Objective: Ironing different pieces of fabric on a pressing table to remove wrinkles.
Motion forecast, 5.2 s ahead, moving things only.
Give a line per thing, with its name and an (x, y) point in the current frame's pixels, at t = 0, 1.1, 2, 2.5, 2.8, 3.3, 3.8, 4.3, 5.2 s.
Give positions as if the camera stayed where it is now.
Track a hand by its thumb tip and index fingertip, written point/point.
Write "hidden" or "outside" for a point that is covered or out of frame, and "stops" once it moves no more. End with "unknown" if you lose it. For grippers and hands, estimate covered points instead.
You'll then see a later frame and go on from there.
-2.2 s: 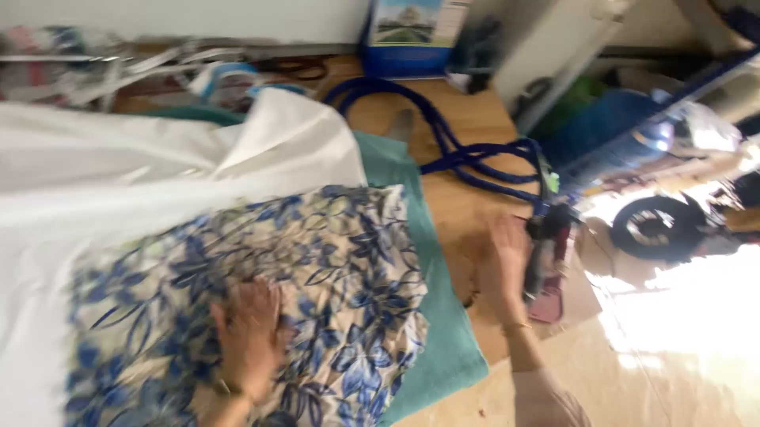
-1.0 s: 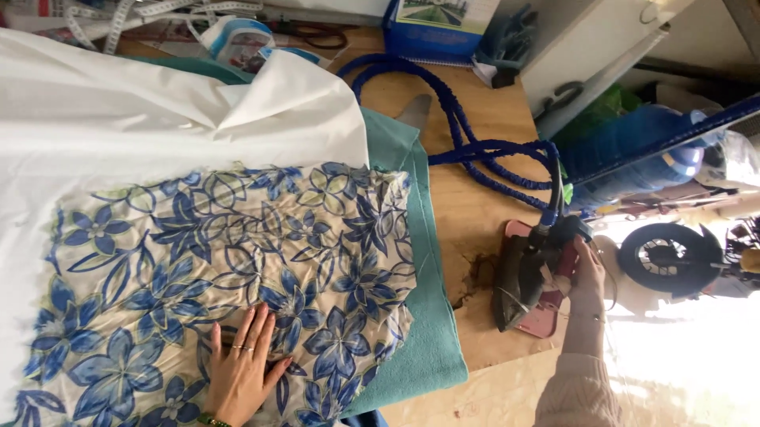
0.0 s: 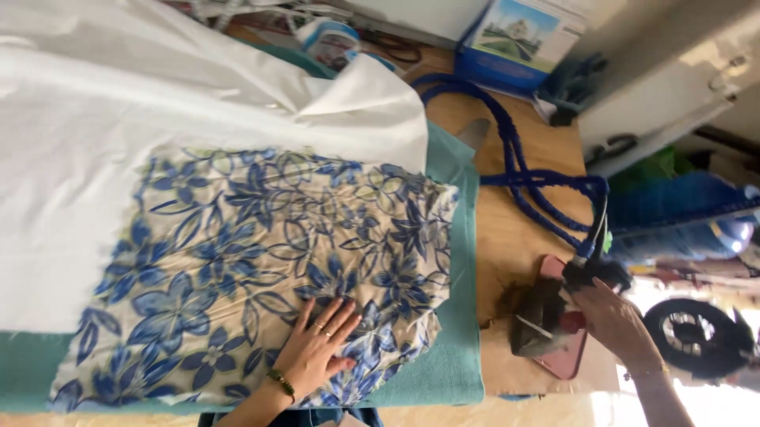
black steam iron with blue hose: (553, 313) (263, 250) (196, 235) (196, 332) (204, 252) (203, 204) (205, 305) (210, 280) (196, 266)
left hand: (357, 363)/(361, 315) (310, 415)/(311, 361) (235, 397)/(231, 376) (186, 390)/(180, 376) (210, 392)/(181, 353) (177, 380)/(168, 357) (133, 182)/(121, 171) outside (131, 261)/(123, 262)
right hand: (578, 310)/(566, 290) (242, 239)/(267, 215) (164, 217)/(206, 197) (171, 346)/(211, 288) (179, 239)/(218, 219) (173, 183)/(213, 168) (180, 307)/(221, 275) (194, 272)/(237, 253) (175, 271)/(215, 244)

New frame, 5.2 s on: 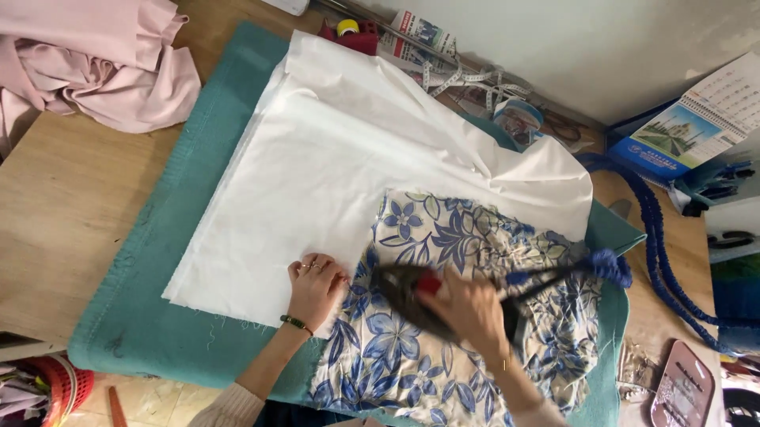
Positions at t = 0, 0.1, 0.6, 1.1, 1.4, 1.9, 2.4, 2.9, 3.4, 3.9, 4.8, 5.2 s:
black steam iron with blue hose: (432, 301) (432, 330) (464, 286) (467, 278) (452, 269) (434, 245) (413, 326) (426, 236) (430, 331) (472, 258) (430, 298) (450, 277)
white fabric: (350, 172) (350, 172) (350, 172) (350, 172) (350, 172) (350, 172) (350, 172) (350, 172) (350, 172) (370, 181) stops
left hand: (346, 278)/(339, 277) (333, 277)/(329, 277) (397, 191)/(396, 182) (336, 139)/(330, 136) (327, 274)/(338, 256) (311, 332)/(305, 317) (228, 326)/(215, 313) (222, 323)/(215, 315) (239, 232)/(235, 222) (285, 120)/(275, 113) (281, 107)/(280, 106) (288, 108)/(278, 104)
right hand: (415, 302)/(444, 285) (420, 327)/(444, 298) (449, 281)/(477, 264) (448, 280)/(477, 260) (435, 266)/(459, 258) (423, 230)/(449, 208) (396, 323)/(420, 303) (409, 213)/(442, 211) (416, 329)/(447, 309) (464, 241)/(494, 245) (419, 296)/(443, 279) (445, 268)/(469, 272)

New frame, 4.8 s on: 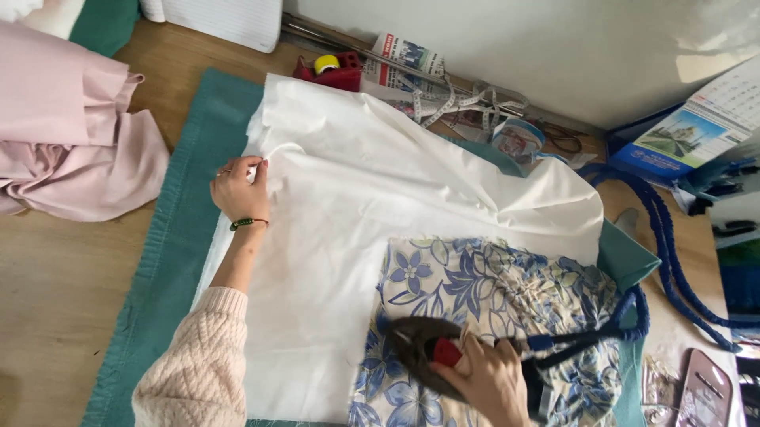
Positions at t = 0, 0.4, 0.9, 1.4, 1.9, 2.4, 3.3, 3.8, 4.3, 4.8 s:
black steam iron with blue hose: (449, 361) (467, 332) (479, 308) (464, 337) (457, 345) (457, 344) (453, 340) (454, 342) (447, 334) (456, 328)
left hand: (261, 160)/(261, 162) (269, 161)/(258, 159) (280, 164)/(271, 168) (298, 187)/(293, 185) (249, 137)/(279, 146) (311, 135)/(323, 141) (316, 171)/(320, 170) (250, 189)/(253, 188) outside (250, 374)/(239, 368)
right hand: (437, 361)/(460, 336) (461, 324)/(487, 324) (471, 289)/(500, 294) (451, 325)/(481, 328) (444, 344)/(472, 332) (443, 351)/(471, 339) (440, 352)/(473, 352) (443, 354)/(471, 348) (447, 340)/(479, 337) (446, 320)/(473, 287)

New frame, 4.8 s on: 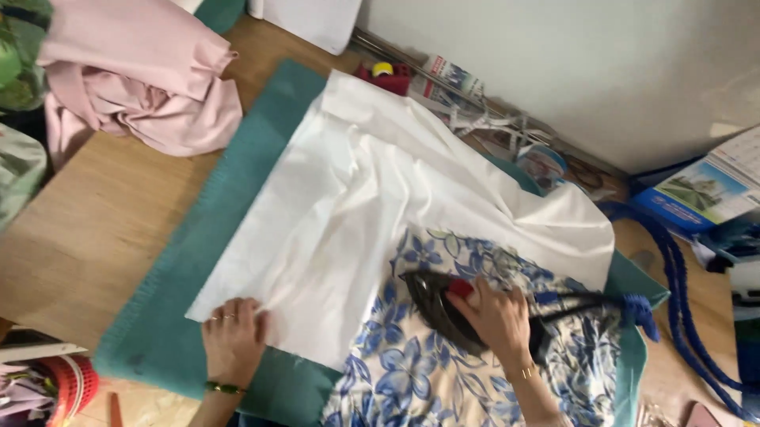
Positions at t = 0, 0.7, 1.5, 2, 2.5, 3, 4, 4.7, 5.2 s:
black steam iron with blue hose: (457, 311) (436, 377) (459, 339) (458, 337) (458, 334) (459, 287) (432, 322) (410, 370) (435, 312)
left hand: (265, 313)/(257, 305) (264, 310)/(258, 297) (314, 186)/(306, 159) (298, 165)/(292, 169) (407, 245)/(422, 228) (360, 227)/(350, 198) (342, 420)/(331, 417) outside (337, 310)/(331, 278)
right hand: (449, 300)/(479, 278) (420, 382)/(441, 355) (445, 352)/(473, 337) (443, 351)/(470, 330) (442, 351)/(471, 334) (444, 282)/(470, 258) (417, 313)/(448, 303) (395, 393)/(421, 354) (421, 305)/(451, 298)

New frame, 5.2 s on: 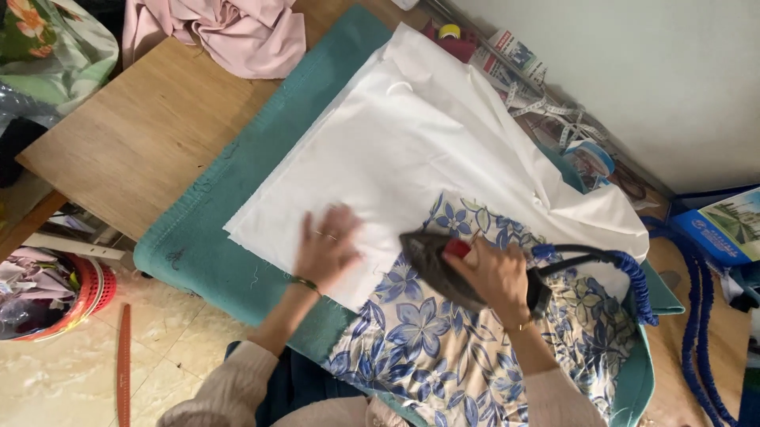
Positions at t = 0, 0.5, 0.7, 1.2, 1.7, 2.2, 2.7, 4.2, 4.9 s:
black steam iron with blue hose: (458, 270) (447, 275) (436, 306) (466, 212) (441, 296) (480, 251) (453, 296) (468, 365) outside
blue floral fabric: (475, 326) (475, 326) (475, 326) (475, 326) (475, 326) (475, 326) (475, 326) (514, 322) (569, 385)
left hand: (360, 253)/(362, 220) (259, 219)/(246, 191) (251, 217)/(239, 192) (252, 213)/(238, 190) (251, 216)/(238, 191) (248, 213)/(238, 192) (247, 213)/(238, 194) (445, 213)/(423, 203) (540, 423)/(534, 423)
right hand: (446, 262)/(477, 260) (434, 268)/(466, 264) (415, 306)/(449, 297) (451, 183)/(485, 182) (424, 285)/(453, 279) (468, 235)/(502, 218) (437, 284)/(468, 282) (478, 361)/(475, 341) outside

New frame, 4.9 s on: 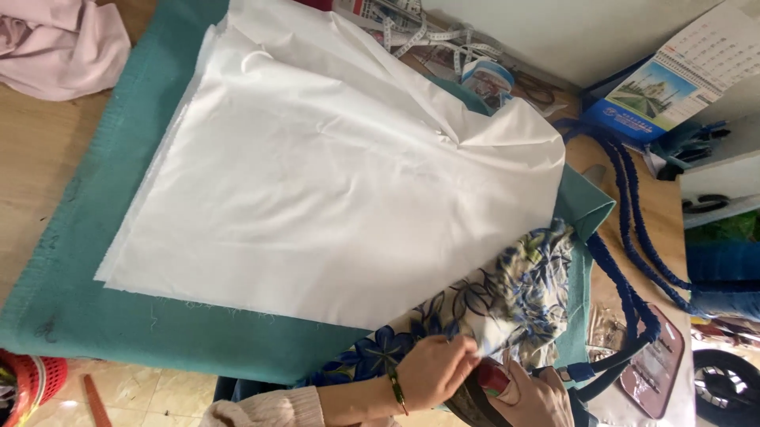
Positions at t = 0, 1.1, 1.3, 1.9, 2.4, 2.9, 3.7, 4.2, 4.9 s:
black steam iron with blue hose: (499, 394) (373, 296) (364, 295) (318, 238) (300, 145) (297, 198) (313, 137) (293, 223) (240, 173)
blue floral fabric: (481, 314) (225, 256) (76, 227) outside stops
left hand: (476, 356)/(474, 357) (21, 174)/(24, 176) outside (161, 210)/(125, 168) (168, 244)/(139, 213) (260, 292)/(246, 256) (217, 296)/(206, 273) (211, 301)/(212, 299) (95, 261)/(60, 240)
right hand: (488, 394)/(503, 355) (365, 295)/(397, 272) (353, 289)/(381, 252) (295, 235)/(332, 211) (269, 119)/(308, 111) (277, 181)/(306, 163) (283, 110)/(323, 103) (267, 209)/(304, 189) (203, 155)/(244, 144)

